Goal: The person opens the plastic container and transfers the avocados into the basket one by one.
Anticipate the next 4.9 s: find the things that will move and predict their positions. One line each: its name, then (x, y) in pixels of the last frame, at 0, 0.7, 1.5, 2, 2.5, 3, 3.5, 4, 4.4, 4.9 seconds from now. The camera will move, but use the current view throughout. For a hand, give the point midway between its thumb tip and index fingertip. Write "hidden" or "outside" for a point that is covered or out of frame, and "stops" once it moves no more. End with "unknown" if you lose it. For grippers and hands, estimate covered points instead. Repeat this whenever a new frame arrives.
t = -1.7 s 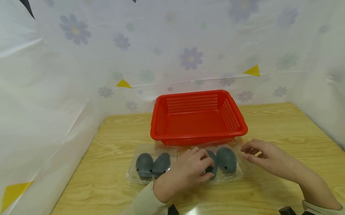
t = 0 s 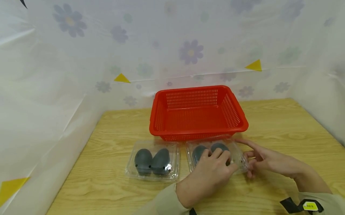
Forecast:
left hand: (235, 166) (247, 164) (247, 169) (249, 175) (248, 169) (247, 160) (250, 158) (238, 155) (228, 157) (226, 154)

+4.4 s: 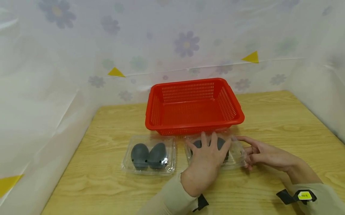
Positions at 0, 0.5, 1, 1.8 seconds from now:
left hand: (224, 151) (222, 148) (210, 132) (199, 120)
right hand: (241, 148) (240, 150) (239, 153) (234, 148)

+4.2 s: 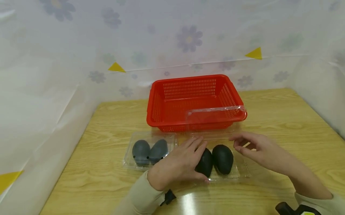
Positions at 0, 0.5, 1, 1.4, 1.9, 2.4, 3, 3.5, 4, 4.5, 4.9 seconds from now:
dark green avocado: (223, 159) (225, 160) (225, 167) (224, 168) (225, 168) (231, 160) (235, 153) (235, 148) (235, 136) (235, 116) (230, 101)
right hand: (233, 146) (223, 165) (220, 169) (218, 168) (221, 170) (226, 161) (230, 154) (230, 150) (231, 138) (233, 117) (228, 102)

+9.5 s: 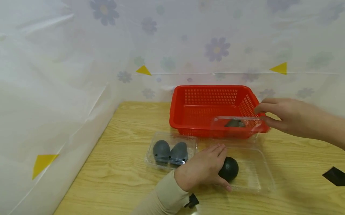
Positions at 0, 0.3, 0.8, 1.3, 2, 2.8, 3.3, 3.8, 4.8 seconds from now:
dark green avocado: (228, 169) (228, 169) (228, 169) (228, 169) (226, 167) (230, 168) (235, 174) (236, 174) (241, 174)
right hand: (261, 121) (255, 132) (250, 150) (241, 170) (240, 176) (241, 174) (239, 177) (239, 177) (239, 181)

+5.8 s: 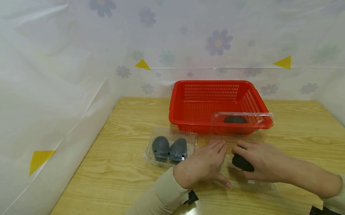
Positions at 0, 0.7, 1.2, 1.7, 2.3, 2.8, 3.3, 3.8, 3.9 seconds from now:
dark green avocado: (244, 161) (251, 154) (261, 137) (263, 115) (261, 91) (257, 82) (252, 81) (246, 88) (244, 89)
right hand: (238, 165) (243, 156) (246, 137) (251, 116) (253, 91) (251, 83) (242, 85) (237, 95) (236, 97)

